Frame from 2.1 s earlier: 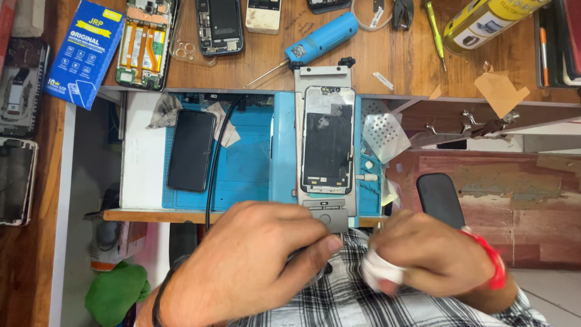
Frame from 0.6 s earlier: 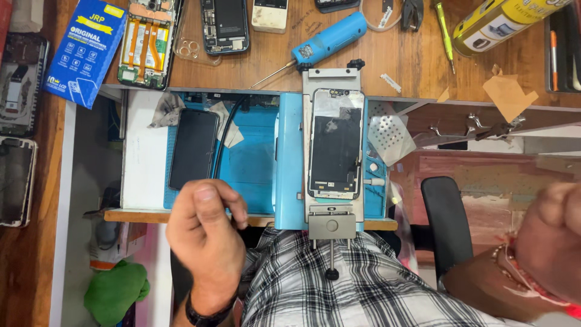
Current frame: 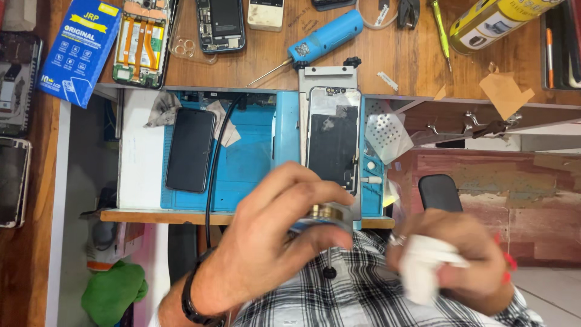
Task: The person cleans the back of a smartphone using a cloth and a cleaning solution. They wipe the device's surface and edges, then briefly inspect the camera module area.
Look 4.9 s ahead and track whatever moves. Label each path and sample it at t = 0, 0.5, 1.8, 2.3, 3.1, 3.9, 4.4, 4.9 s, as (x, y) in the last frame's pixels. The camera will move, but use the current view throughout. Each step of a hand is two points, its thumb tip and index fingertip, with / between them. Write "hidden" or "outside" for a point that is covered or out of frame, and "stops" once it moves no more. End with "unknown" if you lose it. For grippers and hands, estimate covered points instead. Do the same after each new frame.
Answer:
small wire spool with blue label: (322, 221) (325, 205) (228, 108) (244, 103) (244, 104) (246, 119) (254, 130) (247, 113)
white cloth: (425, 265) (414, 227) (409, 78) (413, 77) (414, 78) (415, 78) (422, 74) (419, 74)
left hand: (351, 241)/(341, 199) (354, 236)/(336, 189) (256, 95)/(230, 104) (271, 95)/(244, 103) (270, 98)/(244, 104) (273, 108)/(248, 119) (277, 116)/(254, 133) (270, 97)/(242, 115)
right hand: (432, 287)/(409, 276) (424, 235)/(414, 230) (396, 82)/(408, 89) (397, 79)/(409, 85) (399, 82)/(409, 86) (402, 82)/(409, 86) (409, 83)/(417, 86) (401, 79)/(415, 85)

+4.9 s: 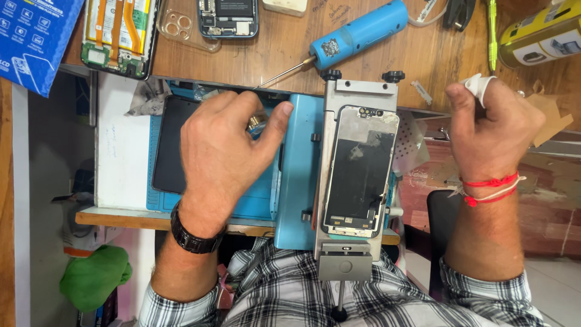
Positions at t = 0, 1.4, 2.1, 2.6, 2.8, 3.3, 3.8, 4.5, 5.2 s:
small wire spool with blue label: (257, 124) (260, 135) (273, 154) (273, 167) (275, 163) (272, 165) (285, 182) (287, 193) (290, 201)
white cloth: (478, 86) (480, 86) (483, 85) (480, 82) (493, 77) (495, 75) (492, 70) (498, 72) (511, 79)
left hand: (290, 107)/(250, 126) (292, 121)/(255, 138) (301, 138)/(265, 159) (298, 148)/(271, 172) (300, 142)/(271, 166) (298, 142)/(272, 167) (291, 144)/(271, 169) (295, 153)/(273, 176) (295, 159)/(277, 180)
right hand: (453, 88)/(468, 99) (458, 99)/(470, 101) (462, 97)/(471, 98) (461, 92)/(471, 99) (470, 89)/(479, 93) (475, 87)/(490, 97) (476, 77)/(485, 86) (475, 76)/(488, 92) (483, 79)/(503, 98)

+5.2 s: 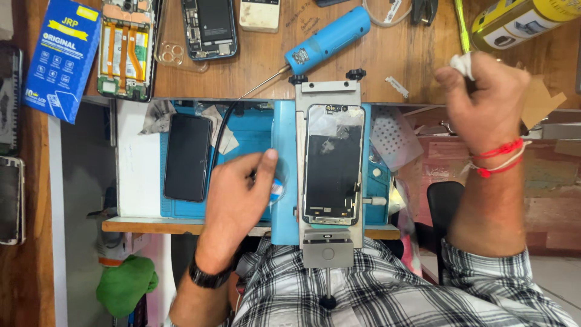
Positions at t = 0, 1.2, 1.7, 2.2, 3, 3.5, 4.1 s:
small wire spool with blue label: (274, 190) (278, 228) (287, 195) (282, 210) (279, 211) (279, 233) (290, 193)
white cloth: (462, 64) (431, 72) (477, 57) (460, 61) (469, 60) (449, 64) (501, 50)
left hand: (273, 151)/(264, 174) (277, 186)/(269, 211) (287, 154)/(281, 181) (280, 173)/(278, 202) (276, 171)/(276, 198) (277, 192)/(274, 219) (290, 151)/(281, 179)
right hand: (437, 67)/(461, 82) (414, 74)/(430, 90) (465, 65)/(469, 77) (447, 66)/(454, 81) (452, 63)/(462, 81) (432, 71)/(444, 84) (480, 54)/(485, 71)

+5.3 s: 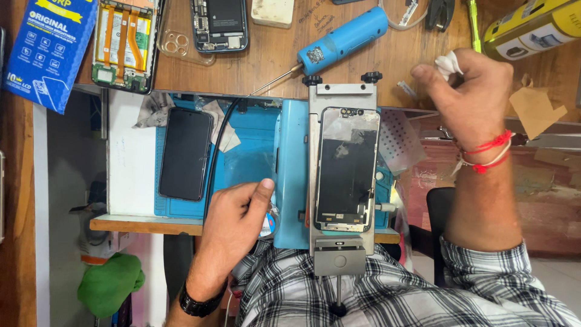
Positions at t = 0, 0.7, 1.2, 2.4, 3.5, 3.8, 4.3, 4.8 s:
small wire spool with blue label: (268, 223) (266, 220) (266, 216) (278, 238) (285, 206) (295, 194) (283, 247) (293, 191)
white cloth: (448, 64) (451, 87) (466, 95) (463, 102) (504, 104) (520, 110) (476, 103) (527, 119)
left hand: (271, 180)/(256, 208) (267, 179)/(252, 208) (267, 175)/(255, 202) (278, 194)/(266, 222) (291, 158)/(277, 191) (301, 147)/(286, 180) (284, 199)/(274, 230) (298, 147)/(283, 179)
right hand: (423, 70)/(439, 84) (422, 91)/(441, 110) (437, 99)/(451, 115) (437, 109)/(447, 122) (480, 108)/(488, 123) (496, 113)/(502, 124) (452, 112)/(461, 124) (503, 123)/(506, 133)

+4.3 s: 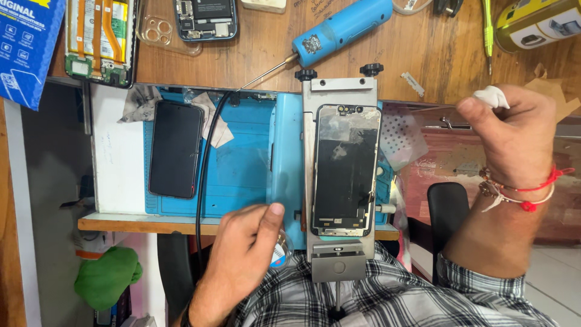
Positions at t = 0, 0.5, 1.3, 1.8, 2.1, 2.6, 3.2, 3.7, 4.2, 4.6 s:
small wire spool with blue label: (279, 252) (289, 194) (284, 195) (275, 253) (272, 296) (257, 310) (254, 249) (271, 208) (286, 193) (285, 218)
white cloth: (491, 96) (547, 115) (573, 100) (531, 83) (481, 79) (449, 79) (507, 88) (557, 120) (566, 111) (574, 104)
left hand: (279, 202)/(269, 233) (294, 147)/(279, 181) (291, 148)/(280, 180) (274, 207)/(269, 237) (270, 247)/(264, 280) (254, 262)/(251, 296) (255, 206)/(242, 237) (281, 161)/(272, 194) (299, 143)/(278, 179) (286, 168)/(275, 201)
right hand: (464, 106)/(472, 119) (520, 119)/(522, 129) (550, 109)/(548, 118) (510, 91)/(513, 99) (456, 87)/(462, 97) (426, 89)/(436, 106) (484, 97)/(488, 107) (539, 129)/(539, 141) (559, 127)/(550, 131) (552, 121)/(543, 119)

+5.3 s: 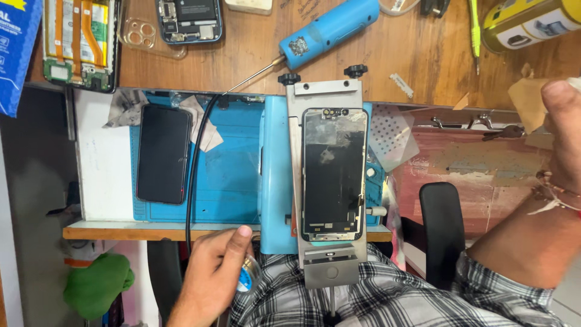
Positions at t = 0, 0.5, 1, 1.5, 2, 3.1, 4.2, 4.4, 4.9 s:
small wire spool with blue label: (247, 275) (213, 222) (247, 156) (230, 157) (233, 174) (229, 180) (229, 177) (229, 177) hidden
white cloth: (575, 84) (530, 141) (449, 165) (446, 182) (376, 234) (364, 231) (366, 228) (370, 217) (421, 119)
left hand: (245, 230)/(242, 261) (206, 183)/(211, 207) (243, 126)/(236, 136) (236, 152)/(209, 147) (244, 179)/(234, 165) (247, 174)/(238, 163) (258, 184)/(252, 173) (257, 183)/(251, 173) (286, 190)/(283, 168)
right hand: (546, 102)/(543, 92) (506, 154)/(509, 148) (433, 180)/(433, 166) (425, 197)/(426, 185) (351, 243)/(358, 222) (344, 231)/(347, 216) (340, 228)/(345, 211) (341, 230)/(349, 208) (395, 143)/(404, 123)

